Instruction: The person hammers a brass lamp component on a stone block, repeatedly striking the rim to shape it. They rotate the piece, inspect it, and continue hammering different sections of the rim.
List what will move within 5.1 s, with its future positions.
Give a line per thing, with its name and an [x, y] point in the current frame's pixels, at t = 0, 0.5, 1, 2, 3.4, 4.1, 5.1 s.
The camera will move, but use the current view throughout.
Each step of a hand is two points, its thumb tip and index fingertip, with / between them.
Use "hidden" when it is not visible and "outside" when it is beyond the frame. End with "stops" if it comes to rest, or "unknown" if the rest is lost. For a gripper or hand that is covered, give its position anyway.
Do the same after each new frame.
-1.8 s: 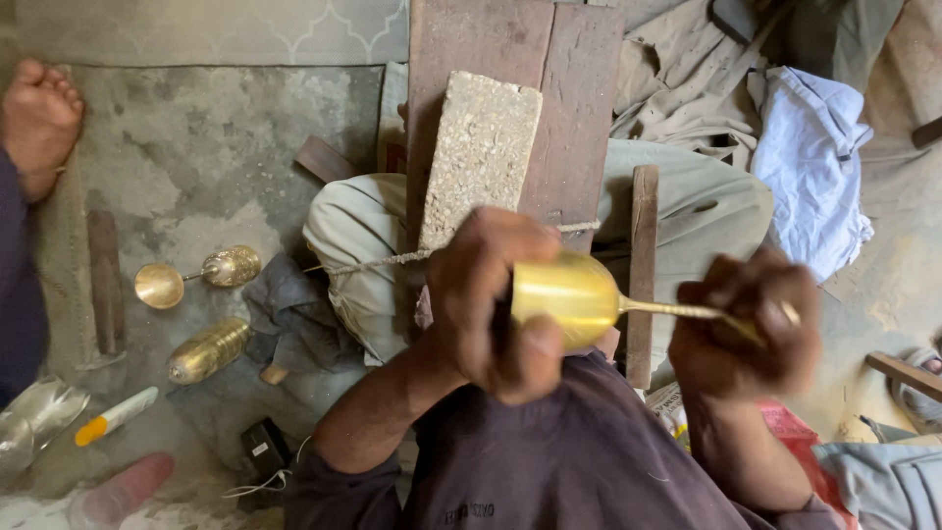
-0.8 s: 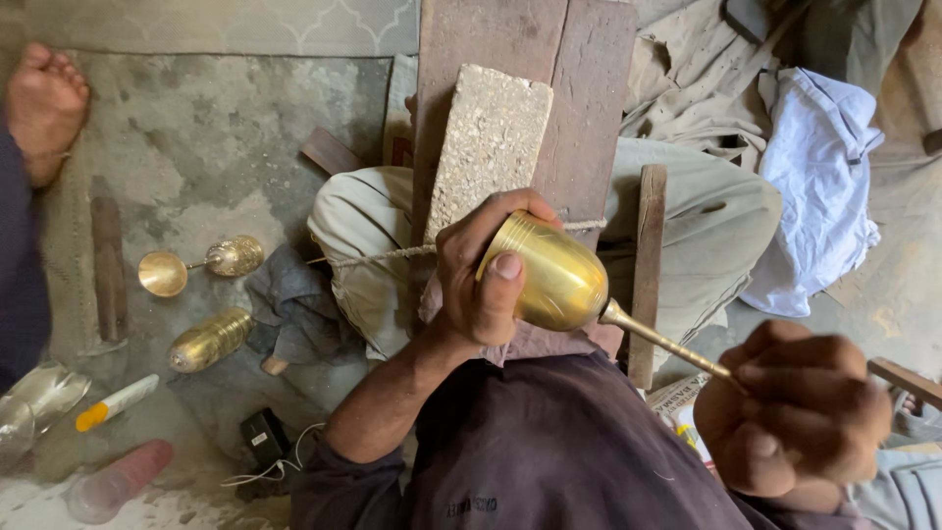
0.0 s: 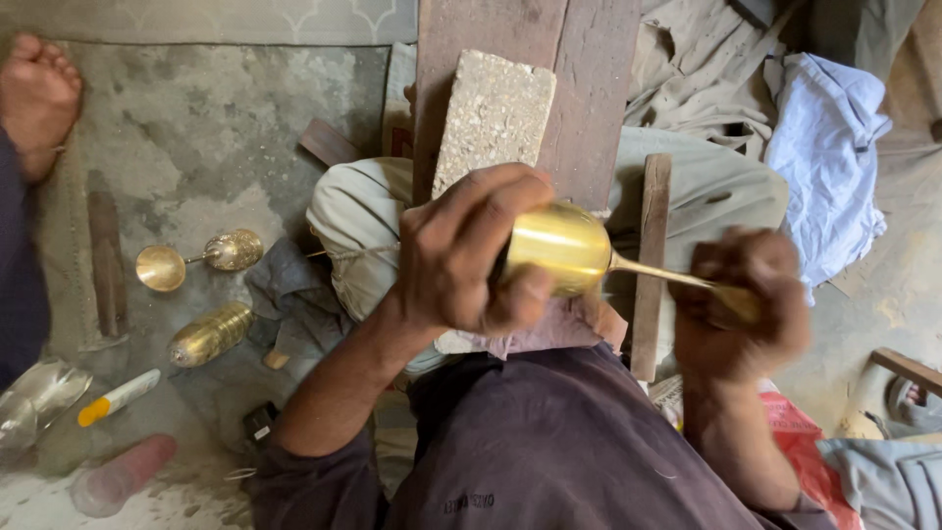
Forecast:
plain brass goblet: [580, 253] [566, 254] [581, 226] [639, 255] [642, 290] [640, 276] [627, 208]
pink cloth rag: [552, 327] [552, 327] [552, 327] [552, 327] [552, 327] [553, 283] [356, 233]
grey stone block: [459, 342] [459, 342] [459, 342] [459, 342] [480, 323] [506, 333] [504, 323]
frayed rope loop: [426, 245] [426, 245] [426, 245] [485, 228] [476, 227] stops
left hand: [537, 262]/[545, 186] [423, 247]/[406, 221] [446, 232]/[426, 175] [463, 234]/[449, 232] [470, 337]/[445, 272] [521, 366]/[464, 338] [366, 116]/[369, 100]
right hand: [765, 265]/[740, 279] [701, 156]/[715, 135] [590, 149]/[588, 135] [706, 205]/[734, 155] [598, 338]/[635, 302] [592, 268]/[639, 249] [521, 105]/[541, 48]

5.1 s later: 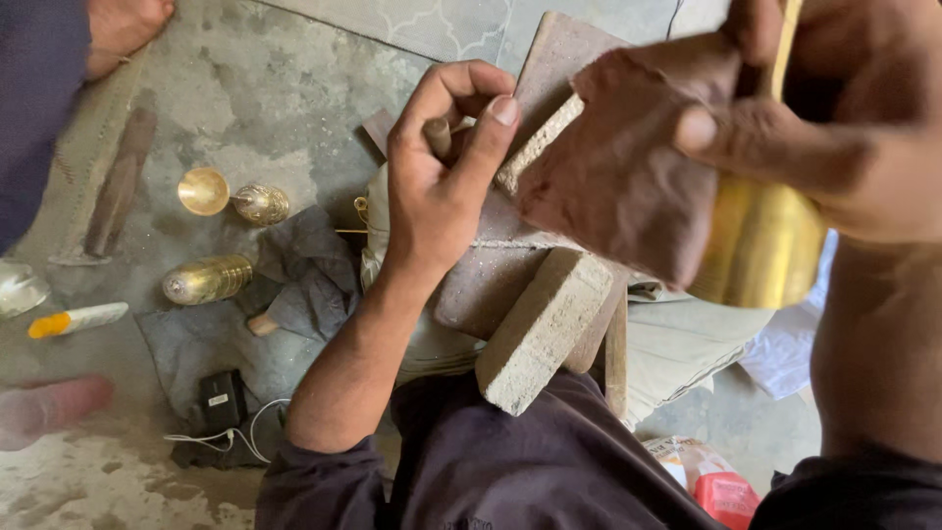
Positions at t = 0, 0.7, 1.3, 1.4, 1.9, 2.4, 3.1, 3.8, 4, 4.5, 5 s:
plain brass goblet: [762, 221] [682, 174] [685, 189] [688, 177] [598, 247] [585, 220] [590, 231] [603, 197] [624, 204] [674, 425] [607, 331]
pink cloth rag: [626, 162] [577, 184] [606, 187] [613, 178] [586, 141] [622, 146] [617, 149] [674, 174] stops
speckled stone block: [542, 140] [542, 140] [620, 106] [624, 91] [712, 116] stops
small metal chisel: [439, 140] hidden hidden hidden hidden hidden hidden [495, 241] [508, 232] [552, 202] hidden
frayed rope loop: [500, 244] [500, 244] [500, 244] [500, 244] [500, 244] [500, 244] [500, 244] [512, 249] [516, 237] [572, 205] [576, 232]
left hand: [506, 113]/[506, 101] [552, 219]/[492, 155] [539, 188]/[554, 142] [551, 196]/[548, 141] [497, 156]/[486, 131] [545, 199]/[508, 113] [533, 191]/[520, 90] [488, 262]/[499, 237] [503, 246]/[498, 233] [570, 206]/[565, 190] [557, 236]/[541, 220]
right hand: [684, 123]/[720, 80] [615, 137]/[649, 73] [644, 130]/[696, 108] [651, 117]/[699, 96] [618, 171]/[617, 163] [552, 246]/[612, 183] [604, 262]/[627, 209] [615, 218]/[599, 195] [642, 235]/[618, 197] [712, 443]/[657, 391] [635, 360]/[594, 307]

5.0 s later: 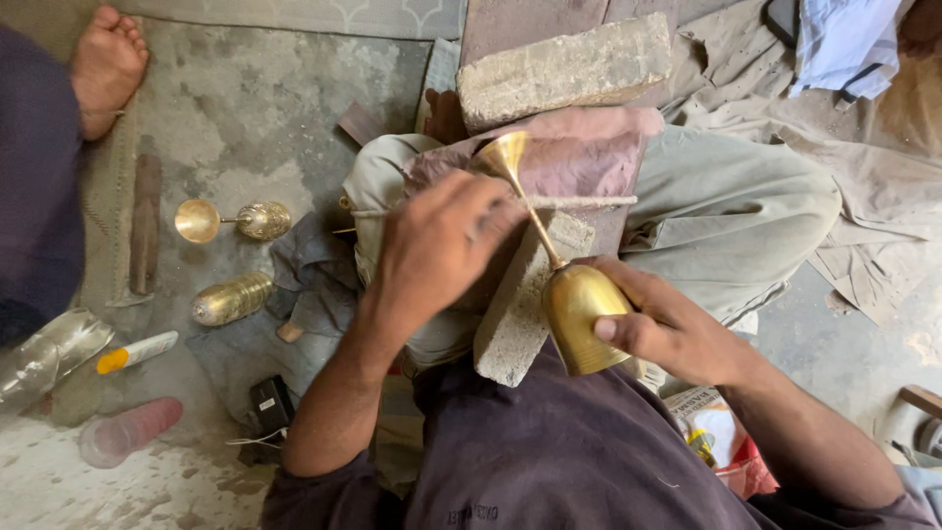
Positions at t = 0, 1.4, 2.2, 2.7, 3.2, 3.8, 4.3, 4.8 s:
plain brass goblet: [578, 302] [509, 168] [541, 186] [564, 201] [569, 204] [555, 194] [544, 199] [527, 210]
pink cloth rag: [567, 155] [567, 155] [567, 155] [567, 155] [520, 88] [535, 107] stops
frayed rope loop: [545, 202] hidden [506, 164] stops
right hand: [603, 330]/[570, 278] [505, 205]/[518, 136] [515, 224]/[565, 162] [533, 236]/[585, 183] [540, 240]/[590, 186] [521, 235]/[591, 186] [522, 239]/[586, 195] [609, 244]/[581, 216]

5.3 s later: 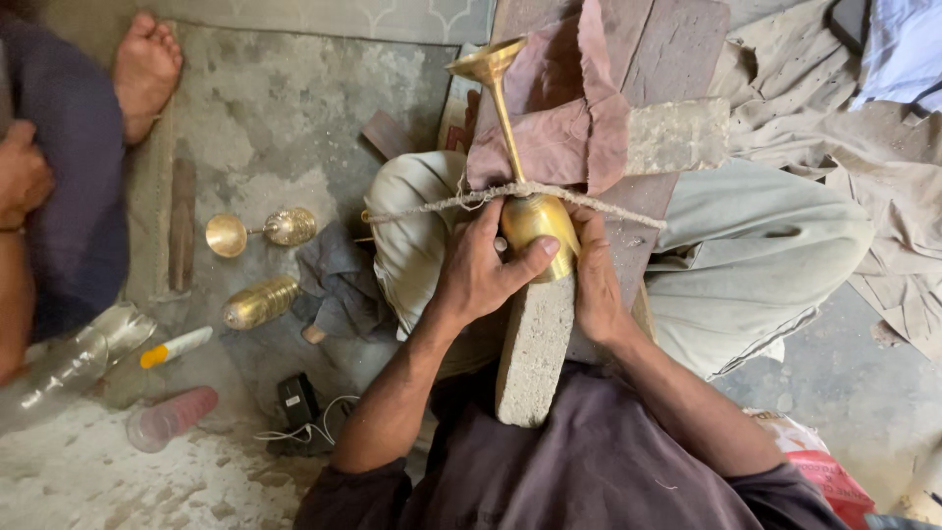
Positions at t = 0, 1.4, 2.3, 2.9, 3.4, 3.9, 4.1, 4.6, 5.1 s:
plain brass goblet: [536, 224] [578, 245] stops
small metal chisel: [500, 246] [517, 219] [444, 241] [470, 263] [457, 274] [528, 178] [629, 148] [686, 156] [692, 169]
wooden mallet stick: [643, 312] [622, 307] [599, 304] [599, 304] [599, 304] [655, 297] [756, 296] [858, 228] [826, 211]
left hand: [570, 234]/[537, 186] [516, 247]/[508, 219] [469, 256]/[451, 234] [490, 274]/[474, 246] [476, 285]/[464, 257] [564, 210]/[542, 179] [637, 193]/[623, 143] [660, 198]/[662, 161] [657, 165]/[669, 160]
right hand: [603, 243]/[557, 211] [630, 317]/[644, 298] [659, 337]/[683, 292] [657, 326]/[677, 289] [711, 301]/[744, 275] [659, 293]/[684, 261] [733, 321]/[769, 308] [804, 282]/[855, 251] [775, 279]/[817, 261]

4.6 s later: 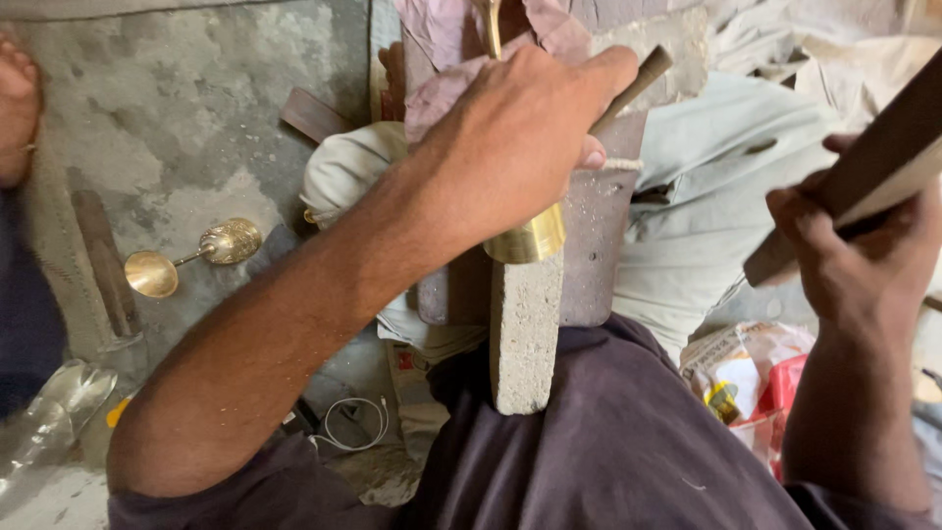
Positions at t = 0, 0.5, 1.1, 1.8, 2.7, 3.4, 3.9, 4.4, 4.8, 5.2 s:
small metal chisel: [630, 88] [640, 103] [622, 127] [583, 141] [611, 190] [580, 210] [528, 202] [476, 200] [498, 142] [525, 69]
wooden mallet stick: [861, 169] [815, 149] [739, 115] [739, 92] [832, 209] [732, 221] [753, 168] [699, 110] [522, 145] [867, 62]
left hand: [609, 145]/[603, 99] [597, 106]/[611, 96] [578, 139]/[593, 126] [568, 180]/[567, 130] [557, 200]/[592, 174] [538, 221]/[581, 188] [516, 220]/[528, 186] [502, 229]/[482, 195] [484, 235]/[468, 212] [538, 135]/[513, 96]
right hand: [785, 206]/[838, 161] [752, 208]/[797, 179] [764, 199]/[816, 172] [798, 148]/[830, 128] [793, 212]/[826, 192] [766, 220]/[802, 195] [722, 210]/[759, 183] [741, 140]/[782, 103] [719, 139]/[759, 100] [757, 215]/[796, 188]

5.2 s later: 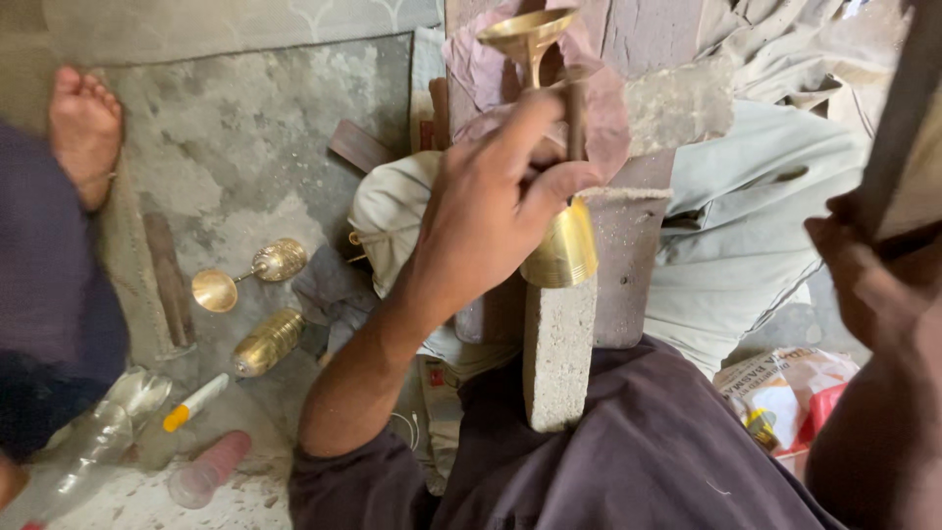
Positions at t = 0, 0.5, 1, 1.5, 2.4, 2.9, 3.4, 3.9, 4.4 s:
small metal chisel: [575, 121] [649, 132] [654, 147] [648, 169] [602, 178] [581, 196] hidden hidden hidden
wooden mallet stick: [901, 125] [902, 162] [835, 144] [803, 168] [941, 115] [928, 99] [747, 173] [719, 172] [693, 128]
left hand: [586, 178]/[564, 144] [632, 185]/[628, 138] [637, 200]/[637, 148] [643, 208]/[640, 158] [610, 215]/[606, 165] [587, 225]/[594, 190] [550, 223]/[602, 191] [562, 229]/[578, 211] [559, 221]/[551, 207]
right hand: [801, 248]/[842, 222] [807, 231]/[877, 191] [797, 223]/[853, 183] [820, 223]/[870, 174] [858, 165]/[874, 118] [877, 142]/[870, 107] [870, 174]/[866, 127] [882, 156]/[866, 87] [849, 130]/[809, 69]

